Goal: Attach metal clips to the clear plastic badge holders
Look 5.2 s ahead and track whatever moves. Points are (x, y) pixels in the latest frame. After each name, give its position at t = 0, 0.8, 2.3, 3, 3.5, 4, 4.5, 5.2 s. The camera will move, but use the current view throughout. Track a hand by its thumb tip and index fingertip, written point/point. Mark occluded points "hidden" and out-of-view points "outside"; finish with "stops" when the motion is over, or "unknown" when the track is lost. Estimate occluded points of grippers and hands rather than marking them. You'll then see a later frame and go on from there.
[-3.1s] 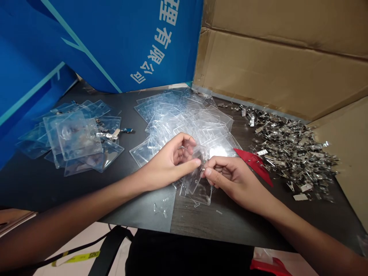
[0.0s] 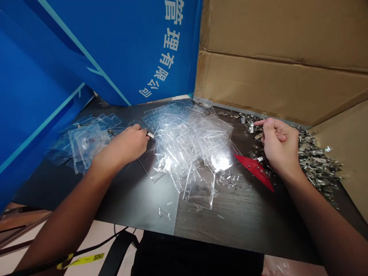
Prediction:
clear plastic badge holder: (133, 147) (117, 153) hidden hidden hidden hidden hidden hidden
clear plastic badge holder: hidden hidden (178, 145) (202, 162) (196, 163) (193, 160) (196, 170) (195, 165)
metal badge clip: hidden hidden (260, 141) (218, 164) (220, 178) (224, 177) (224, 175) (224, 171)
left hand: (147, 136)/(144, 138) (141, 131)/(129, 141) (173, 141)/(175, 144) (206, 175)/(207, 176) (205, 171)/(202, 156) (199, 162)/(195, 144) (208, 195)/(198, 170) (198, 165)/(199, 157)
right hand: (266, 118)/(251, 127) (253, 133)/(250, 136) (250, 133)/(244, 123) (212, 163)/(207, 174) (206, 173)/(203, 185) (207, 170)/(205, 177) (212, 164)/(212, 175) (211, 169)/(201, 169)

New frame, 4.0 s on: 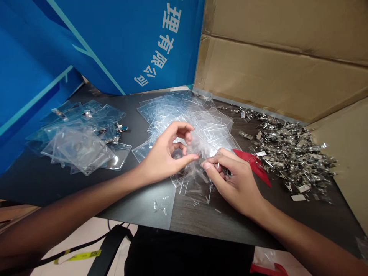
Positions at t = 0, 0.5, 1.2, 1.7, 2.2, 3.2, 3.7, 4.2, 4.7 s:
clear plastic badge holder: (191, 153) (194, 164) (193, 158) (196, 164) (195, 158) (190, 150) (192, 154) (193, 157) (195, 155)
metal badge clip: (223, 171) (224, 169) (224, 165) (223, 167) (222, 169) (213, 161) (206, 162) (201, 167) (205, 162)
left hand: (198, 156)/(194, 136) (206, 189)/(197, 163) (197, 158)/(197, 150) (197, 166)/(204, 154) (203, 169)/(207, 136) (193, 148)/(191, 131) (199, 156)/(197, 138) (202, 164)/(201, 144) (200, 154)/(197, 139)
right hand: (206, 164)/(204, 171) (211, 158)/(211, 169) (210, 163)/(199, 162) (208, 167)/(196, 166) (203, 167)/(200, 171) (208, 161)/(200, 167) (208, 161)/(211, 179) (197, 171)/(200, 183) (205, 162)/(207, 183)

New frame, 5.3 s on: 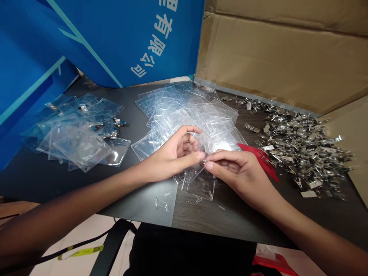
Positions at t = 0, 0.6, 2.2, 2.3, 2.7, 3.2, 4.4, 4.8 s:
metal badge clip: (205, 161) (209, 170) hidden hidden hidden hidden hidden hidden
clear plastic badge holder: hidden hidden hidden hidden (179, 131) (170, 112) (194, 144) (199, 159)
metal badge clip: hidden hidden (252, 124) (253, 123) (242, 128) (232, 143) (223, 159) (224, 164)
left hand: (207, 156)/(203, 135) (205, 169)/(211, 126) (138, 107)/(133, 87) (158, 114)/(154, 90) (180, 141)/(191, 130) (167, 117)/(166, 123) (202, 153)/(198, 131) (210, 179)/(209, 153)
right hand: (200, 174)/(203, 167) (201, 181)/(197, 172) (254, 128)/(249, 126) (254, 127)/(251, 124) (244, 131)/(241, 128) (239, 142)/(225, 145) (211, 157)/(204, 161) (215, 151)/(211, 167)

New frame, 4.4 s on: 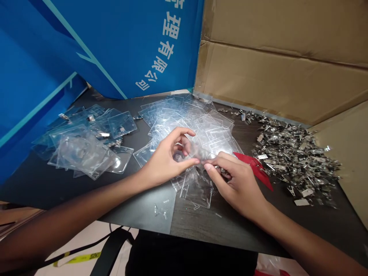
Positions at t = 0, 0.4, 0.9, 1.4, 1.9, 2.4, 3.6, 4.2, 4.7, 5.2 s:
clear plastic badge holder: (193, 153) (197, 168) (192, 162) (191, 155) (194, 153) (196, 158) (193, 154) (189, 154) (97, 100) hidden
metal badge clip: (219, 168) (220, 173) (221, 180) (211, 164) (208, 163) (204, 168) (210, 169) (211, 167) hidden hidden
left hand: (199, 162)/(196, 141) (207, 187)/(206, 162) (198, 171)/(196, 158) (196, 157)/(193, 137) (200, 158)/(194, 139) (203, 166)/(198, 143) (204, 165)/(196, 136) (202, 164)/(192, 132) (116, 102)/(91, 100) (111, 110)/(93, 97)
right hand: (208, 165)/(202, 170) (211, 161)/(207, 176) (204, 174)/(193, 181) (208, 166)/(199, 161) (208, 165)/(208, 164) (203, 172)/(205, 173) (200, 178)/(200, 169) (205, 169)/(199, 154) (257, 137)/(258, 134) (260, 139)/(258, 137)

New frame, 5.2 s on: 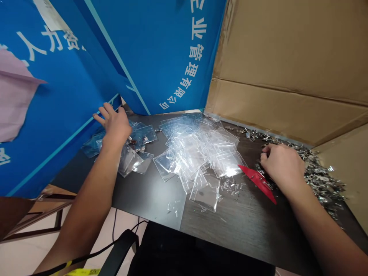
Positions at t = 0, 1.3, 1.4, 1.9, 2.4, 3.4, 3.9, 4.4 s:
clear plastic badge holder: (166, 165) (171, 167) (169, 165) (160, 162) (164, 158) (203, 169) (199, 164) (203, 167)
metal badge clip: (265, 152) (264, 154) (263, 154) (260, 154) (255, 157) (222, 185) (218, 169) (215, 167)
left hand: (143, 123)/(132, 113) (170, 167)/(172, 147) (170, 164)/(172, 145) (165, 150)/(160, 141) (167, 148)/(166, 145) (201, 178)/(209, 155) (203, 165)/(201, 148) (209, 170)/(206, 157)
right hand: (264, 154)/(263, 153) (260, 152)/(257, 154) (259, 152)/(257, 154) (256, 153)/(254, 155) (251, 155)/(250, 157) (211, 182)/(209, 187) (221, 172)/(215, 167) (220, 170)/(214, 172)

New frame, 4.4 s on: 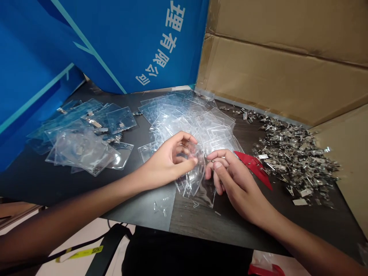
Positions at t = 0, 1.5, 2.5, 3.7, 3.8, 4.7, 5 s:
clear plastic badge holder: (193, 163) (195, 167) (195, 174) (194, 171) (193, 170) (197, 177) (197, 177)
metal badge clip: (208, 159) (203, 180) (203, 185) (200, 183) (200, 183) (213, 172) (215, 176)
left hand: (201, 163)/(197, 147) (201, 175)/(212, 145) (199, 193)/(211, 162) (201, 182)/(211, 151) (200, 182)/(210, 149) (206, 184)/(208, 168) (206, 182)/(206, 167)
right hand: (214, 162)/(207, 165) (199, 186)/(201, 183) (197, 188)/(201, 184) (197, 187)/(198, 184) (197, 186)/(198, 183) (204, 178)/(206, 182) (198, 187)/(206, 184)

